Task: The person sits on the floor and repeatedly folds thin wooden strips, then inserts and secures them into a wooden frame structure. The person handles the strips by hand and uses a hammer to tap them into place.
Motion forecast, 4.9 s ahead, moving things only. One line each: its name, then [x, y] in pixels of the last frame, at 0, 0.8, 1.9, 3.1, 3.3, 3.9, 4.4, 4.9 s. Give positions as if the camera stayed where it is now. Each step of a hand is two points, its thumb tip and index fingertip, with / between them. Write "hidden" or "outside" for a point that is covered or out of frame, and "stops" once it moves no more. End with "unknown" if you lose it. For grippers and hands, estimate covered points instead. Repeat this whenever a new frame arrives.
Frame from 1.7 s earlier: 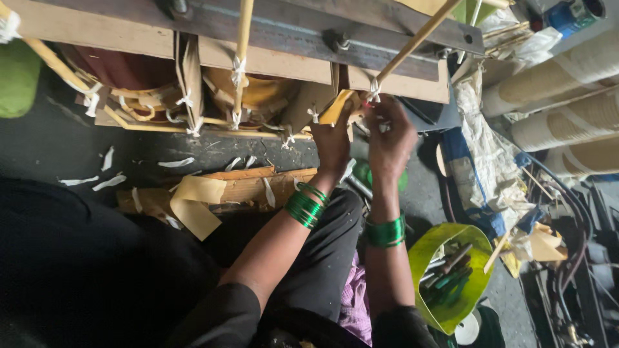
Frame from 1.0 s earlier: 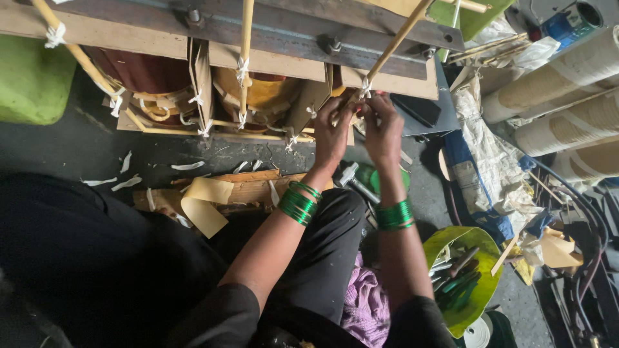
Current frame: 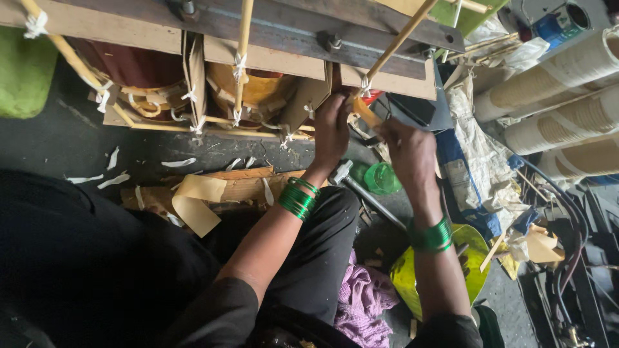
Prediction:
tan folded paper strip: [367, 114] [344, 117] [336, 100] [354, 102] [354, 102] [351, 103] hidden hidden
left hand: [348, 104]/[346, 94] [338, 98]/[345, 104] [336, 99]/[335, 92] [350, 98]/[353, 99] [347, 113]/[349, 99] [334, 110]/[339, 104] [332, 100]/[330, 92] [338, 106]/[340, 102]
right hand: [376, 129]/[379, 126] [383, 175]/[399, 164] [370, 187]/[381, 168] [374, 126]/[356, 109] [363, 118]/[354, 109] [359, 131]/[345, 117] [356, 118]/[344, 107] [355, 121]/[344, 106]

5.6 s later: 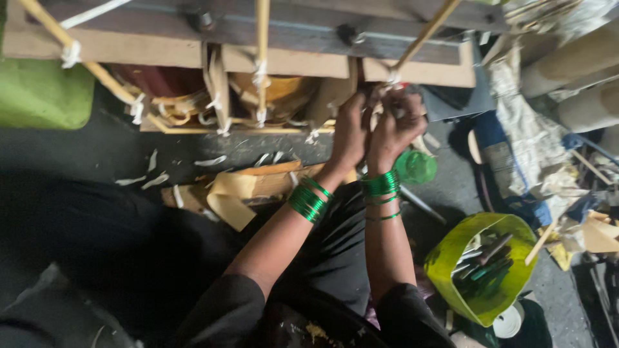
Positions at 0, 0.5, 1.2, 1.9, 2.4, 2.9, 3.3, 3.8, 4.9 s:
wide tan paper strip: [230, 196] [230, 196] [237, 199] [311, 214] [350, 225] [356, 238] [349, 240] [349, 243] [268, 218]
left hand: [373, 104]/[371, 98] [234, 220]/[237, 213] [223, 200]/[220, 171] [295, 212]/[296, 207] [311, 208]/[314, 209] [316, 213]/[325, 216] [312, 219]/[317, 222] [315, 225]/[318, 229] [215, 238]/[225, 229]
right hand: [387, 95]/[390, 95] [397, 116]/[414, 111] [352, 112]/[368, 88] [317, 216]/[327, 193] [382, 232]/[389, 233] [396, 257]/[395, 256] [390, 265]/[388, 262] [391, 268]/[386, 264] [421, 181]/[432, 165]

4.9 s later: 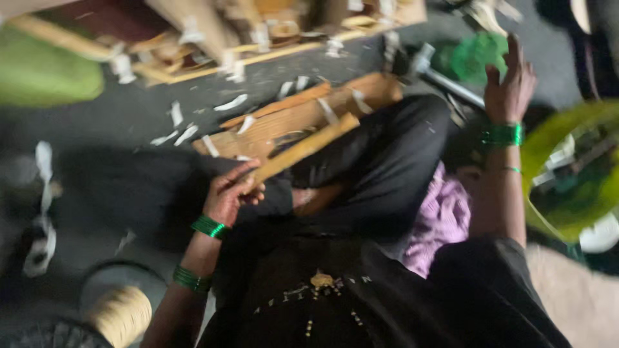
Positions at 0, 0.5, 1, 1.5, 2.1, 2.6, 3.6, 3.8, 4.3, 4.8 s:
wide tan paper strip: [302, 151] [298, 173] [230, 213] [255, 181] [298, 155] [334, 110] [334, 46] [334, 45] [340, 49] [371, 47]
left hand: [253, 180]/[261, 169] [241, 203]/[260, 192] [182, 185]/[189, 174] [232, 130]/[235, 118] [299, 111]/[293, 82] [341, 51]/[337, 29] [324, 51]/[328, 39] [330, 47]/[328, 36] [323, 42]/[331, 27] [324, 50]/[326, 28]
right hand: [491, 72]/[509, 44] [465, 74]/[479, 39] [413, 73]/[415, 51] [264, 145]/[233, 120] [300, 107]/[299, 96] [342, 34]/[338, 33] [338, 45]/[329, 49] [335, 50]/[328, 53] [346, 55]/[344, 66] [374, 39]/[358, 34]

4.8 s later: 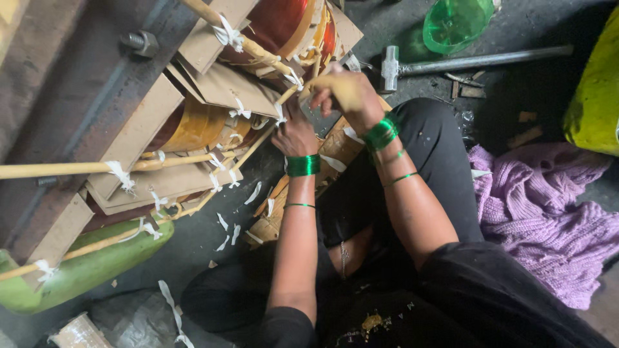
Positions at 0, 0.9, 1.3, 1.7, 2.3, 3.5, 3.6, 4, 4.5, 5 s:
wide tan paper strip: [334, 87] [308, 97] [306, 96] [314, 103] [318, 92] [310, 85] [307, 85] [307, 90] [325, 94] [323, 78]
left hand: [299, 112]/[290, 96] [302, 103]/[297, 89] [300, 102]/[295, 89] [295, 100]/[293, 87] [300, 106]/[291, 84] [306, 97]/[302, 96] [305, 94]/[302, 97] [303, 88]/[299, 78] [305, 86]/[298, 76] [314, 88]/[310, 80]
right hand: [327, 84]/[311, 88] [314, 100]/[306, 78] [298, 99]/[308, 84] [314, 117]/[330, 108] [307, 73]/[307, 88] [324, 86]/[314, 72] [316, 92]/[306, 74] [297, 91]/[304, 73] [333, 101]/[341, 106] [320, 69]/[313, 84]

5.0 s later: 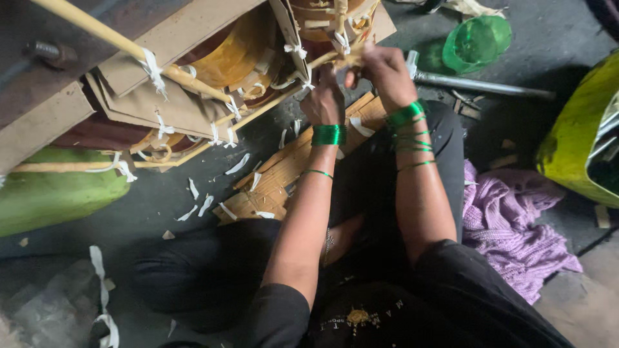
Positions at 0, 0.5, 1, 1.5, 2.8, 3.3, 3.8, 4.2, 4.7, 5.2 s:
wide tan paper strip: [350, 60] [345, 71] [337, 63] [335, 67] [337, 68] [342, 70] [349, 81] [349, 67] [352, 70] [355, 78]
left hand: [333, 70]/[331, 61] [327, 69]/[319, 51] [336, 73]/[330, 63] [332, 75]/[330, 54] [335, 75]/[330, 46] [337, 69]/[332, 45] [339, 59]/[333, 42] [339, 71]/[338, 45] [353, 74]/[339, 52] [338, 63]/[335, 48]
right hand: [358, 46]/[342, 62] [355, 83]/[350, 68] [348, 69]/[346, 46] [336, 68]/[339, 44] [330, 70]/[339, 56] [336, 78]/[344, 62] [337, 82]/[348, 78] [346, 67]/[350, 79] [353, 61]/[352, 73] [357, 72]/[369, 64]

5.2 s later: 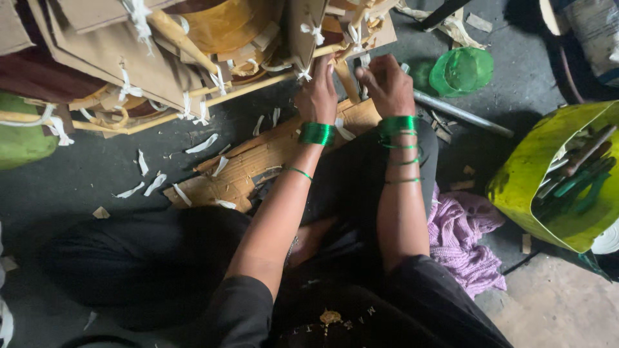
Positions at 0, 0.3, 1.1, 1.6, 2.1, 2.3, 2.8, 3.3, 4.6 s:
wide tan paper strip: [345, 77] [340, 75] [338, 63] [338, 71] [345, 70] [344, 54] [340, 57] [339, 55] [332, 66]
left hand: [332, 58]/[331, 41] [330, 60]/[329, 33] [335, 55]/[329, 33] [335, 56]/[331, 33] [330, 54]/[332, 30] [334, 41]/[330, 38] [334, 51]/[327, 29] [338, 72]/[335, 33] [336, 56]/[341, 25]
right hand: [350, 72]/[362, 67] [322, 64]/[339, 56] [328, 60]/[336, 50] [325, 69]/[335, 71] [348, 46]/[338, 60] [354, 43]/[354, 40] [335, 35]/[351, 18] [340, 57]/[345, 25] [331, 51]/[346, 28]

